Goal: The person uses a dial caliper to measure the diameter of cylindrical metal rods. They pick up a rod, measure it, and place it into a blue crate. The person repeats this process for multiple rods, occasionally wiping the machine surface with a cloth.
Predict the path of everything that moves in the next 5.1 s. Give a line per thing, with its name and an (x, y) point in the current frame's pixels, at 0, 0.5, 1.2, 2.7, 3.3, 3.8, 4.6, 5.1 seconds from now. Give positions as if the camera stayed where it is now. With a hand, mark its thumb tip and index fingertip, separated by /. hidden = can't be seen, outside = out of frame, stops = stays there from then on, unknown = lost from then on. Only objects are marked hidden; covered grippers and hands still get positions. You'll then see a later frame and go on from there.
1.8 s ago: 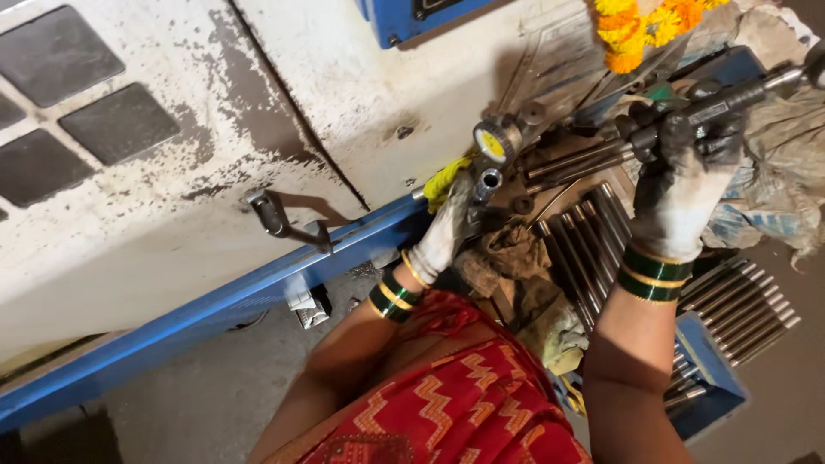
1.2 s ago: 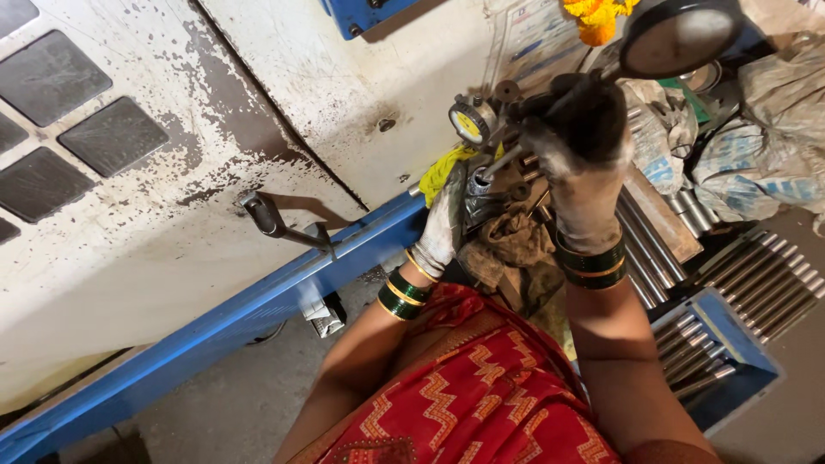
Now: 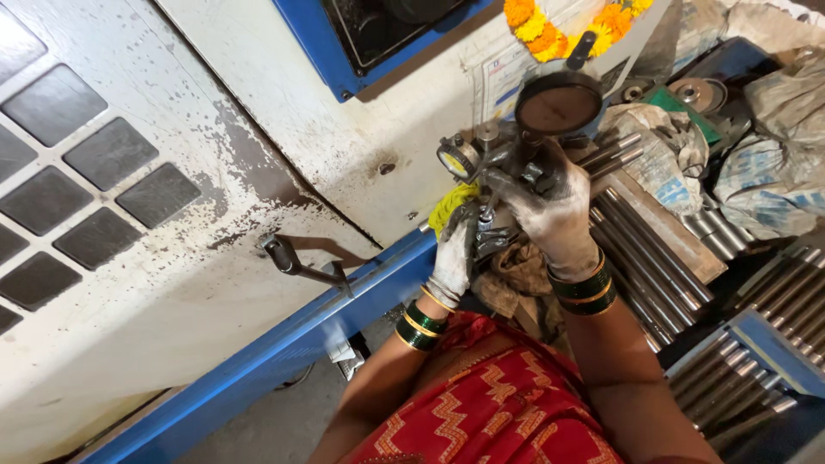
dial bore gauge: (531, 157) (495, 154) (481, 148) (492, 155) (493, 156) (496, 155) (508, 154) (508, 153)
right hand: (488, 182)/(493, 158) (472, 176)/(475, 157) (466, 178)/(464, 164) (468, 179)/(481, 154) (471, 178)/(468, 165) (470, 178)/(471, 163) (480, 176)/(479, 160) (480, 174)/(482, 158)

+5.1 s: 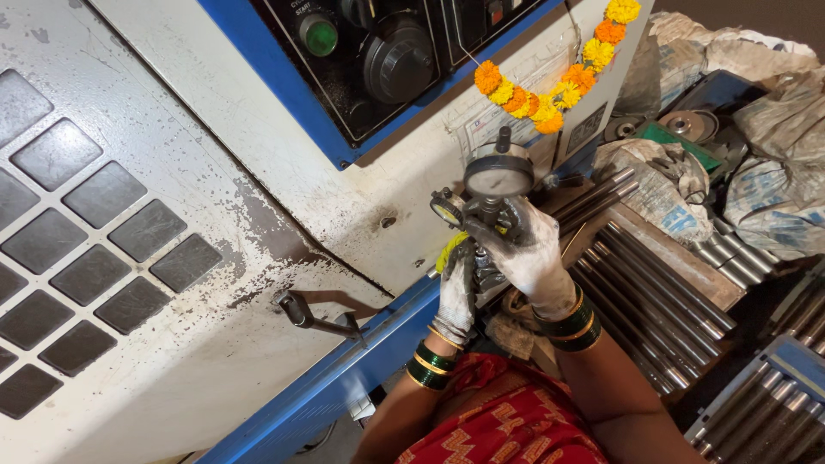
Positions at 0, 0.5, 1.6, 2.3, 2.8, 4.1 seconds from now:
dial bore gauge: (491, 206) (490, 203) (504, 189) (482, 191) (483, 191) (477, 193)
left hand: (473, 269)/(473, 244) (487, 275)/(475, 247) (482, 263)/(476, 243) (490, 273)/(484, 248) (493, 279)/(486, 250) (489, 280)/(474, 249)
right hand: (469, 226)/(468, 212) (466, 211)/(470, 202) (480, 201)/(487, 166) (460, 212)/(466, 174) (461, 217)/(470, 182) (454, 216)/(464, 185)

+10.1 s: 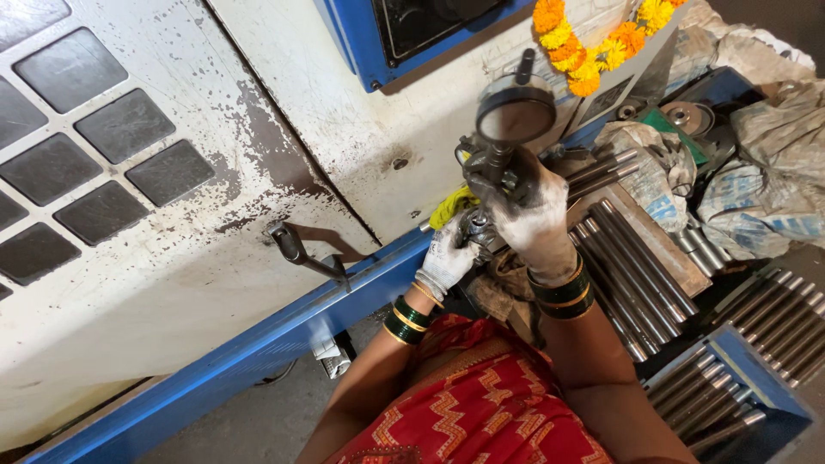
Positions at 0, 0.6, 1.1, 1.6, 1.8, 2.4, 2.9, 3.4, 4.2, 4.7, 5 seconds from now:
dial bore gauge: (499, 156) (498, 158) (492, 168) (495, 167) (499, 167) (499, 169) (665, 114) (557, 183) (549, 176) (543, 171) (543, 171)
hollow steel rod: (477, 226) (478, 226) (477, 227) (476, 227) (477, 227) (474, 228) (473, 233) (472, 231) (464, 236) (455, 289) (449, 338)
left hand: (480, 239)/(477, 211) (479, 241)/(472, 210) (479, 243)/(474, 209) (481, 244)/(474, 211) (484, 243)/(475, 213) (475, 242)/(475, 216) (477, 249)/(477, 223) (470, 249)/(474, 222) (468, 251)/(470, 228) (464, 299)/(467, 275) (455, 359)/(467, 334)
right hand: (473, 181)/(485, 151) (479, 181)/(488, 153) (466, 187)/(482, 163) (469, 187)/(486, 160) (472, 184)/(487, 159) (476, 184)/(491, 160) (625, 117)/(634, 100) (553, 170)/(552, 164) (564, 165)/(562, 158) (468, 307)/(489, 281) (453, 360)/(472, 340)

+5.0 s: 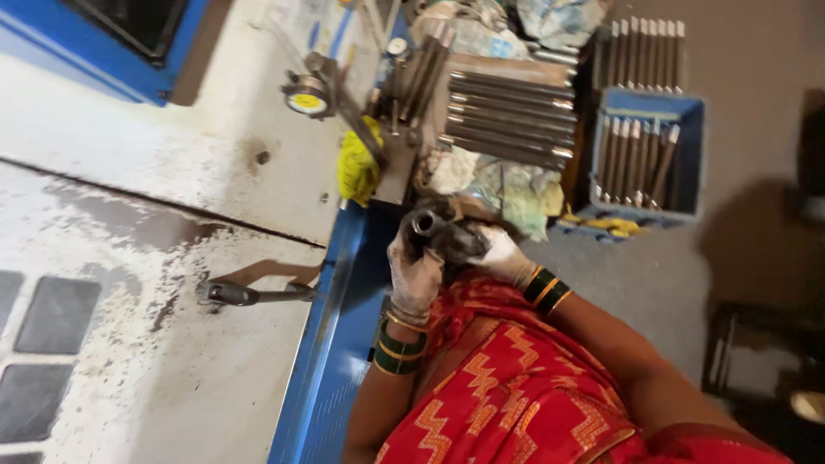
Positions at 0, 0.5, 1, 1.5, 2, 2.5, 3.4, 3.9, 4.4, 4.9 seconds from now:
hollow steel rod: (431, 229) (558, 175) (657, 168) (658, 146) (650, 152) (645, 154) (651, 151) (656, 161) stops
left hand: (442, 227)/(435, 205) (507, 227)/(516, 203) (630, 168)/(633, 151) (643, 153)/(641, 149) (633, 170)/(636, 164) (647, 163)/(646, 160) (631, 189)/(640, 184) (656, 168)/(646, 163) (596, 176)/(599, 166) (471, 223)/(478, 209)
right hand: (455, 257)/(455, 233) (548, 236)/(553, 234) (651, 185)/(652, 199) (665, 138)/(675, 154) (665, 150)/(674, 154) (669, 157)/(668, 162) (659, 129)/(669, 130) (650, 142)/(648, 150) (631, 161)/(623, 158) (570, 151)/(563, 155)

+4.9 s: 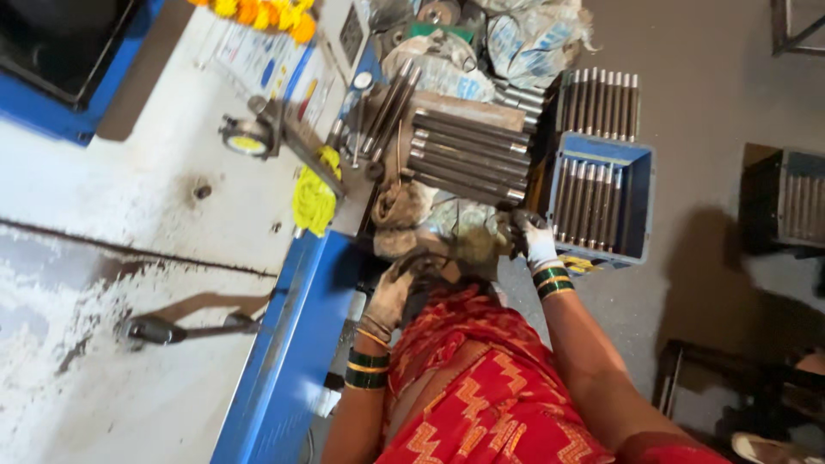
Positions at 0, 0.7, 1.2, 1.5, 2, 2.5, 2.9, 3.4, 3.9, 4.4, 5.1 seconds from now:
left hand: (415, 267)/(424, 252) (375, 262)/(378, 248) (273, 335)/(256, 328) (239, 351)/(215, 350) (216, 337)/(193, 338) (191, 359)/(173, 356) (181, 347)/(162, 346) (152, 335)/(162, 320) (148, 330)/(184, 316) (154, 326)/(153, 329) (151, 328)/(156, 327)
right hand: (514, 202)/(509, 204) (515, 178)/(504, 180) (482, 183)/(468, 183) (478, 189)/(463, 189) (483, 198)/(470, 187) (482, 210)/(468, 197) (482, 199)/(466, 197) (479, 198)/(463, 193) (471, 195)/(456, 194) stops

